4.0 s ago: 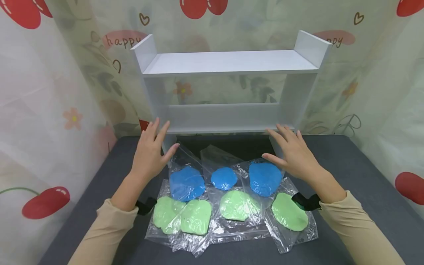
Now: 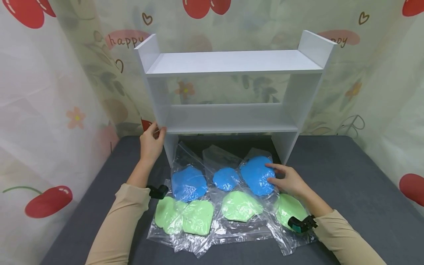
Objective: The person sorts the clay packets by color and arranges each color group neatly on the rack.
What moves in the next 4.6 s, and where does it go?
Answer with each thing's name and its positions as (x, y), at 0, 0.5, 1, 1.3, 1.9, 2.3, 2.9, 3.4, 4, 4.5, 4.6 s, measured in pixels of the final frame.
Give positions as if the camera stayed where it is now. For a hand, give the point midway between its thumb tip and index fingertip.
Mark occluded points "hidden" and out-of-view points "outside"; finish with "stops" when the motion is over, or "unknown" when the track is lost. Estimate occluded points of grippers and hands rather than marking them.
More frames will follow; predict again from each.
large blue clay packet: (258, 175) (255, 173) (250, 169) (247, 169) (241, 168) (236, 169) (231, 167) (231, 154) (228, 134) (220, 117) (219, 115)
right hand: (265, 171) (264, 168) (260, 166) (258, 167) (253, 168) (249, 168) (246, 167) (248, 156) (246, 138) (240, 121) (238, 118)

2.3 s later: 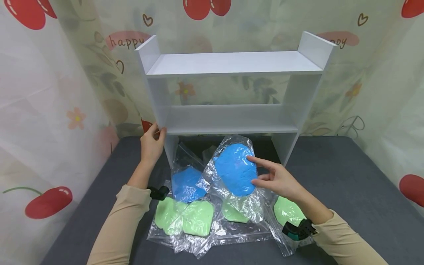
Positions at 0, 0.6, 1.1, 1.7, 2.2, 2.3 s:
large blue clay packet: (237, 169) (232, 167) (232, 155) (228, 135) (220, 118) (219, 115)
right hand: (249, 169) (246, 167) (248, 156) (246, 138) (240, 121) (238, 119)

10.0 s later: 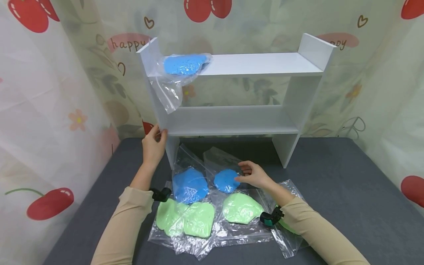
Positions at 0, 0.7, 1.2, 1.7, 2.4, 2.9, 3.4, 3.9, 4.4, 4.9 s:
small round blue clay packet: (227, 180) (227, 180) (227, 180) (228, 181) (228, 181) (232, 177) (233, 175) (233, 174) (234, 171) (239, 164)
right hand: (236, 170) (231, 175) (232, 175) (232, 177) (233, 174) (236, 168) (236, 168) (237, 167) (239, 164) (245, 158)

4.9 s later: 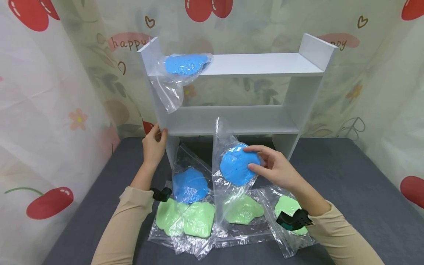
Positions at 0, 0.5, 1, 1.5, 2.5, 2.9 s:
small round blue clay packet: (240, 164) (245, 152) (249, 137) (253, 120) (246, 83) (239, 70)
right hand: (245, 158) (251, 146) (256, 131) (261, 115) (256, 78) (249, 67)

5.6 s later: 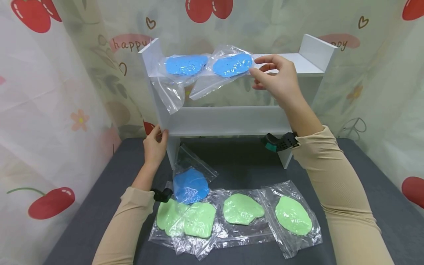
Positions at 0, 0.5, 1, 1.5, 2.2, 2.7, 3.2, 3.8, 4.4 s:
right hand: (251, 69) (250, 92) (241, 128) (226, 158) (210, 174) (206, 174) (203, 176) (200, 179) (202, 181)

